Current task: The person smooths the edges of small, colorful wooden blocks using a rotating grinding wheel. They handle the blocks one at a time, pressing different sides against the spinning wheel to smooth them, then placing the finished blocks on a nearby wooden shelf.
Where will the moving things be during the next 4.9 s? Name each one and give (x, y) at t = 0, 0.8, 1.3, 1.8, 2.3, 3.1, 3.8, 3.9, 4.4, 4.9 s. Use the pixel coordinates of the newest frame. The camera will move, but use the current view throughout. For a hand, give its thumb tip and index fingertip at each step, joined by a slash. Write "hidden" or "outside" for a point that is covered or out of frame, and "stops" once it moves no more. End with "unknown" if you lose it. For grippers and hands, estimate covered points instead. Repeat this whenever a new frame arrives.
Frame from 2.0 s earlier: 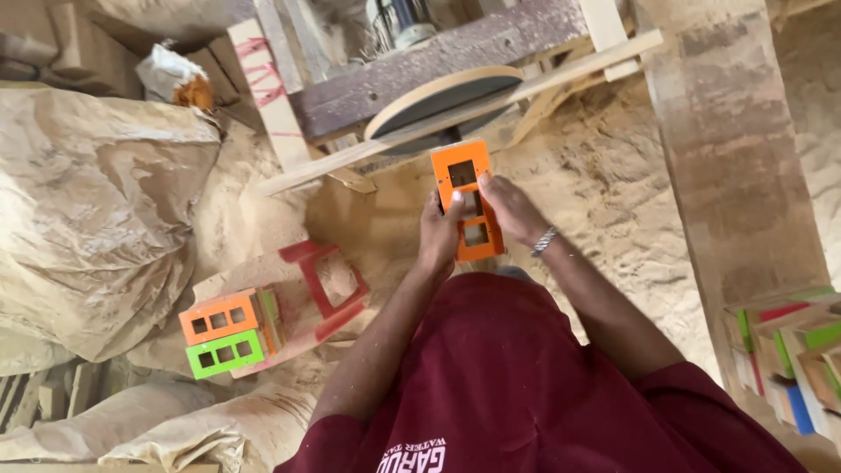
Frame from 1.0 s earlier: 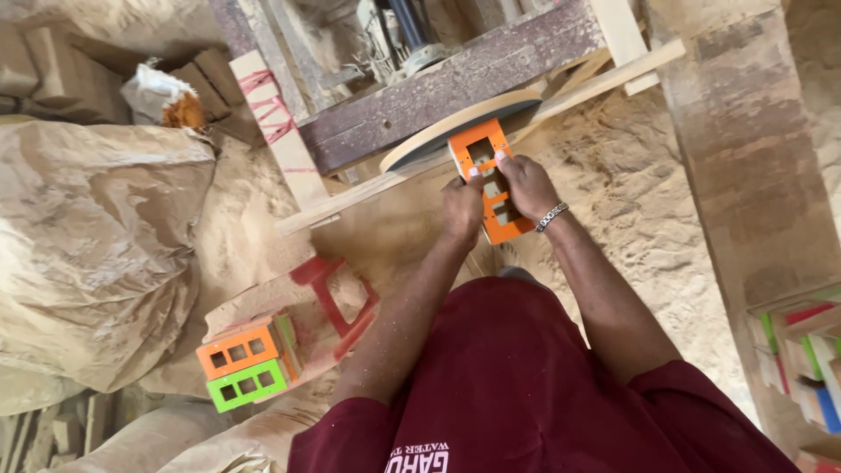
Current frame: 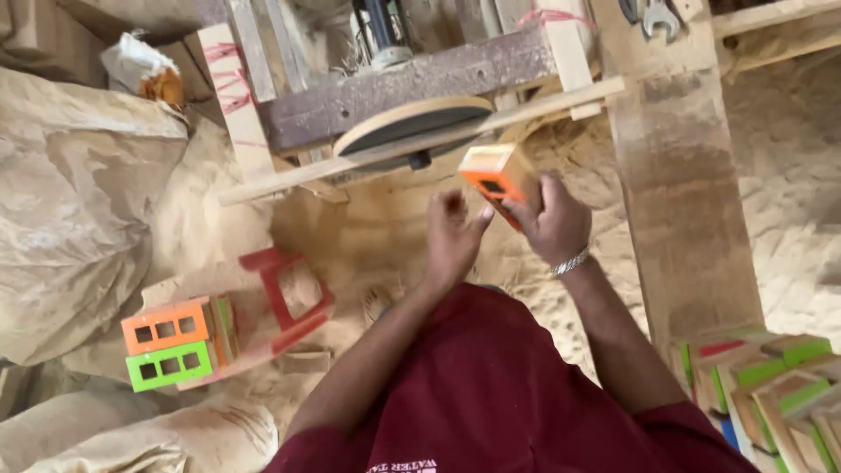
orange wooden block with three square holes: (501, 181) (415, 202) (383, 159) (427, 156) (468, 134) (651, 154) (678, 313) (638, 283) (401, 164) (439, 129)
left hand: (493, 193)/(466, 174) (381, 218)/(396, 223) (360, 167)/(370, 170) (404, 162)/(417, 168) (447, 141)/(461, 148) (567, 192)/(586, 172) (585, 308)/(597, 294) (546, 299)/(562, 284) (373, 172)/(385, 170) (414, 135)/(418, 132)
right hand: (504, 186)/(532, 167) (459, 197)/(440, 197) (423, 153)/(414, 161) (467, 146)/(456, 152) (513, 127)/(498, 132) (712, 183)/(677, 154) (760, 365)/(713, 305) (703, 322)/(658, 274) (445, 150)/(423, 155) (481, 117)/(467, 123)

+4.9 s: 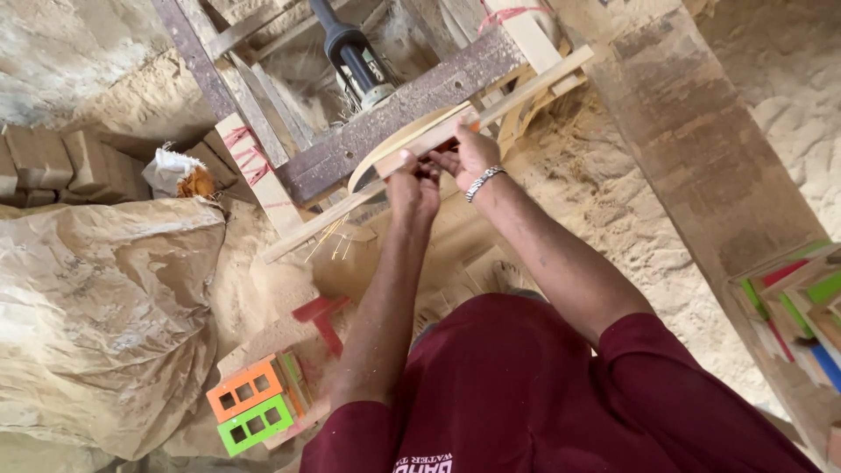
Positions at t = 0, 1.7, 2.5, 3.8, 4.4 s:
orange wooden block with three square holes: (427, 141) outside hidden hidden hidden
orange wooden block with three square holes: (244, 390) (244, 390) (244, 390) (365, 237) (417, 198)
left hand: (406, 152)/(410, 149) (558, 265)/(561, 264) (371, 289)/(364, 282) (409, 272)/(391, 264) (386, 224)/(386, 221)
right hand: (461, 119)/(451, 128) outside (579, 284)/(582, 259) (397, 290)/(382, 244) (461, 184)/(449, 195)

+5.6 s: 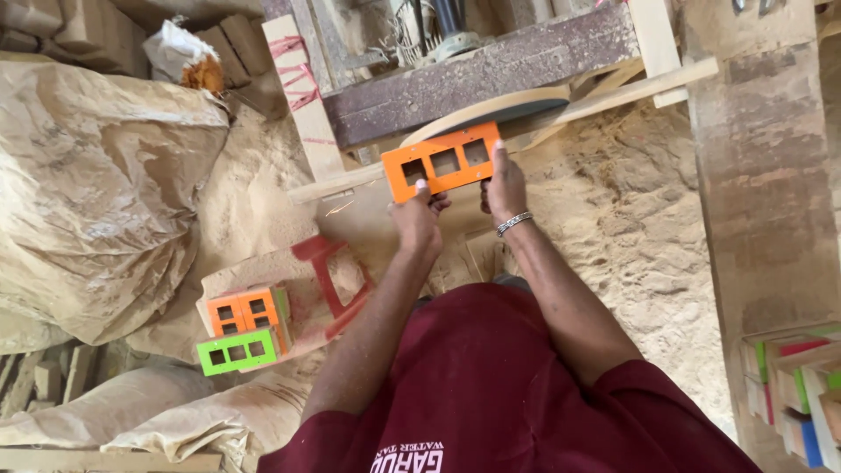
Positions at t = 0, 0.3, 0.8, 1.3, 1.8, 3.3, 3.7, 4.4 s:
orange wooden block with three square holes: (443, 162) (480, 147) (538, 120) (584, 100) (622, 225) (513, 113) (535, 114) (582, 205)
left hand: (422, 181)/(424, 178) (460, 167)/(462, 169) (517, 139)/(504, 151) (564, 123)/(541, 134) (553, 256)/(525, 220) (487, 138)/(480, 148) (511, 137)/(498, 146) (548, 235)/(514, 184)
right hand: (502, 140)/(488, 171) (545, 127)/(531, 159) (603, 97)/(584, 132) (654, 79)/(627, 109) (726, 238)/(663, 174) (572, 96)/(554, 125) (593, 90)/(572, 116) (586, 216)/(610, 179)

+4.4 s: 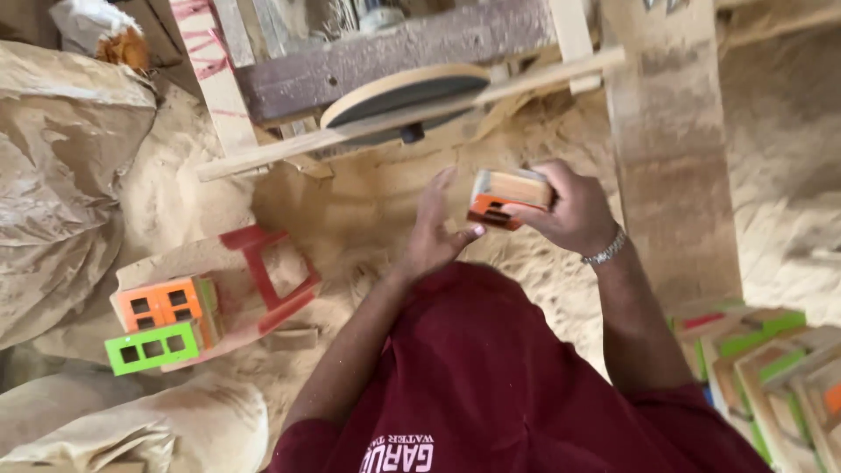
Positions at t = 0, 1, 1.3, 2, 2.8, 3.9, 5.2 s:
orange wooden block with three square holes: (509, 198) (415, 169) (439, 158) (485, 135) (393, 200) (368, 143) (502, 117)
left hand: (481, 229)/(449, 177) (398, 153)/(399, 160) (422, 143)/(425, 151) (467, 120)/(464, 129) (372, 210)/(367, 196) (355, 161)/(343, 150) (492, 130)/(476, 123)
right hand: (512, 210)/(536, 175) (426, 147)/(424, 182) (452, 134)/(443, 167) (500, 110)/(484, 134) (438, 179)/(441, 161) (424, 126)/(410, 156) (563, 98)/(541, 117)

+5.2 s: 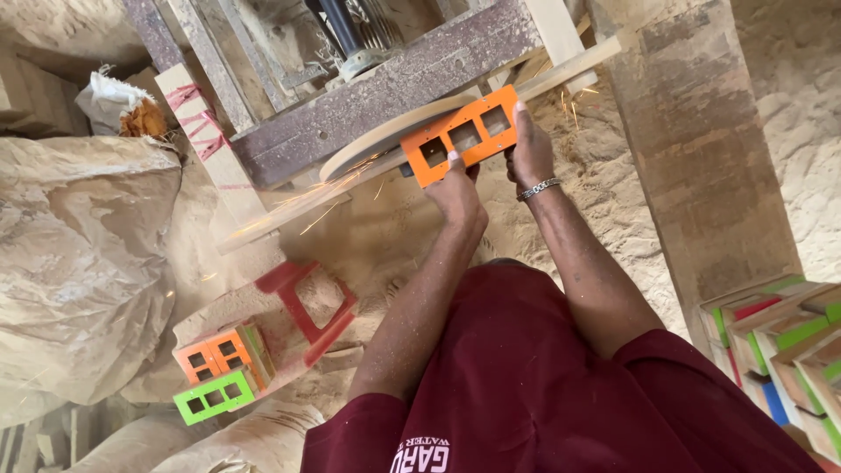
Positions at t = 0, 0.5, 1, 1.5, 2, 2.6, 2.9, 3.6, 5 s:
orange wooden block with three square holes: (463, 135) (495, 113) (441, 318) (345, 225) (395, 169) (472, 164) (450, 285) (378, 227) (454, 173)
left hand: (454, 152)/(438, 146) (487, 137)/(475, 130) (409, 353)/(384, 309) (333, 246)/(334, 231) (388, 190)/(379, 182) (455, 184)/(459, 180) (434, 288)/(398, 254) (354, 229)/(374, 228) (436, 173)/(443, 185)
right hand: (523, 101)/(505, 124) (566, 90)/(546, 117) (526, 352)/(490, 265) (386, 212)/(388, 232) (438, 147)/(428, 165) (520, 144)/(514, 157) (454, 294)/(472, 259) (381, 210)/(384, 225) (465, 150)/(457, 167)

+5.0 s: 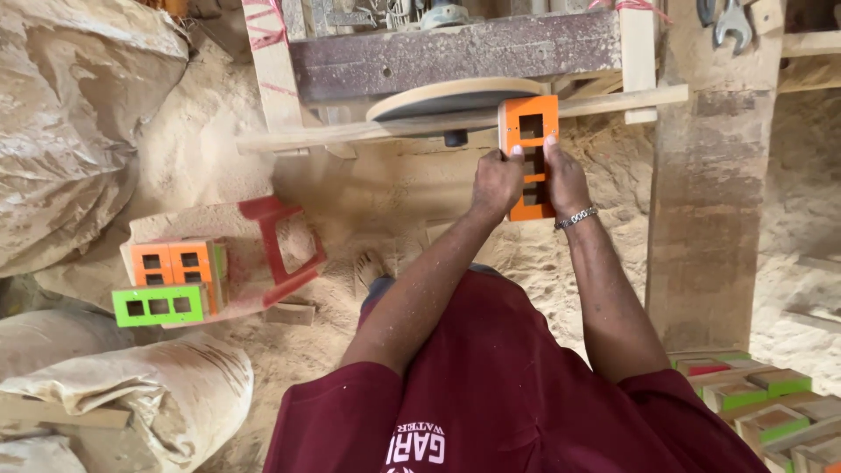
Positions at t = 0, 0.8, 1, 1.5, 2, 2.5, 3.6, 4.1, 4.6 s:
orange wooden block with three square holes: (531, 158) (455, 198) (453, 180) (446, 124) (472, 124) (528, 113) (798, 376) outside outside
left hand: (518, 150)/(512, 166) (417, 211)/(428, 215) (414, 188)/(427, 185) (419, 127)/(429, 132) (445, 129)/(451, 131) (504, 116)/(510, 125) (727, 381)/(736, 363) (672, 406)/(664, 396) (533, 319)/(536, 321)
right hand: (554, 139)/(532, 154) (489, 246)/(533, 207) (501, 187)/(477, 183) (494, 127)/(484, 131) (522, 126)/(511, 132) (581, 112)/(565, 123) (829, 433)/(832, 379) unknown

